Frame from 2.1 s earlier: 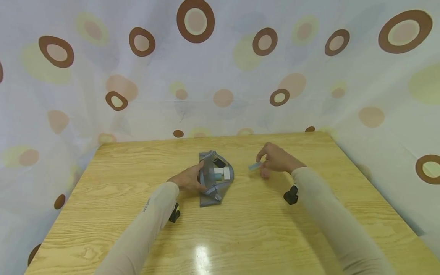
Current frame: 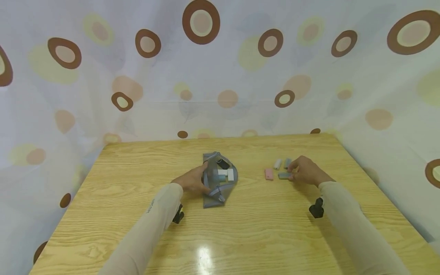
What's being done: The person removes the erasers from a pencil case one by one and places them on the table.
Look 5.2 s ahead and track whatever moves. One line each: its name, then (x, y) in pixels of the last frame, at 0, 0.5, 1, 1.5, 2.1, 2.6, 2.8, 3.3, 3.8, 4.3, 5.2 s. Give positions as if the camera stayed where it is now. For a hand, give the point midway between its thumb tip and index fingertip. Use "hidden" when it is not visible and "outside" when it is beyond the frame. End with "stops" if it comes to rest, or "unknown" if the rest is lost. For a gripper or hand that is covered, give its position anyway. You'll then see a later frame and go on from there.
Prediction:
right hand: (289, 175) (285, 163) (265, 156) (246, 160) (233, 166) (228, 173) (228, 175) (228, 177) (229, 177) (230, 178) (232, 175)

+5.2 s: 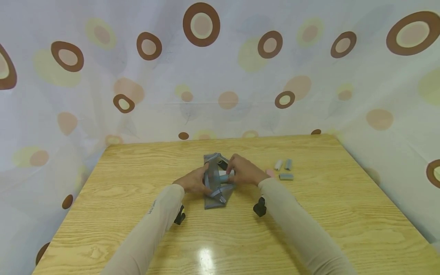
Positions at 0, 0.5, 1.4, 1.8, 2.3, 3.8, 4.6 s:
light blue eraser: (224, 178) (227, 175) (243, 164) (249, 161) (257, 160) (265, 164) (265, 164)
right hand: (233, 176) (237, 174) (253, 164) (259, 162) (266, 161) (274, 166) (274, 164)

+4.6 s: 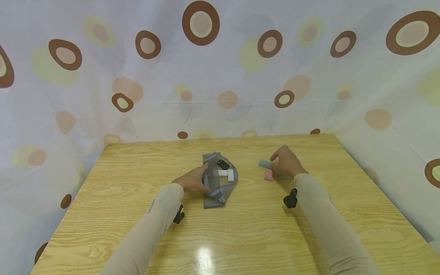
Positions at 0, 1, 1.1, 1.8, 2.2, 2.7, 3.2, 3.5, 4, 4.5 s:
right hand: (273, 163) (250, 161) (249, 161) (239, 166) (235, 169) (235, 172) stops

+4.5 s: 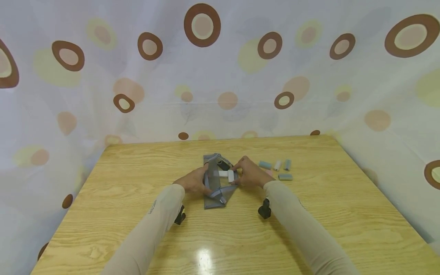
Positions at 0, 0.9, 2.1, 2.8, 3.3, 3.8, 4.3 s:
short white eraser: (231, 176) (235, 169) (256, 167) (258, 174) stops
right hand: (237, 176) (240, 169) (260, 166) (262, 173) (263, 176) stops

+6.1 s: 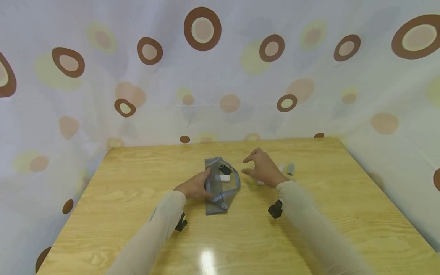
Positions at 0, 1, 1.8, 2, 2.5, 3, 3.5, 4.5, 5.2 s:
long white eraser: (225, 178) (225, 178) (225, 177) (225, 177) (225, 176) (228, 174) (236, 167) (261, 175) (267, 188)
right hand: (247, 166) (232, 175) (232, 177) (233, 177) (233, 174) (238, 173) (246, 166) (272, 174) (276, 187)

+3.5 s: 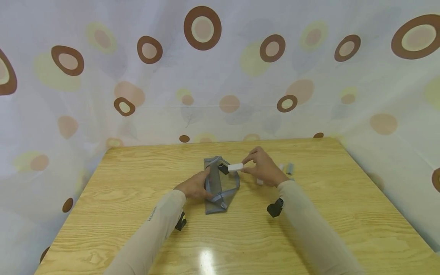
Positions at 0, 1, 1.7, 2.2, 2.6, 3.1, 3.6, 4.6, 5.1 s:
long white eraser: (236, 167) (260, 175) (266, 189) (267, 191) (268, 192) (268, 191) (268, 192) (268, 192) hidden
right hand: (246, 166) (271, 174) (275, 187) (277, 192) (277, 193) (277, 193) (273, 183) (246, 167) (235, 170)

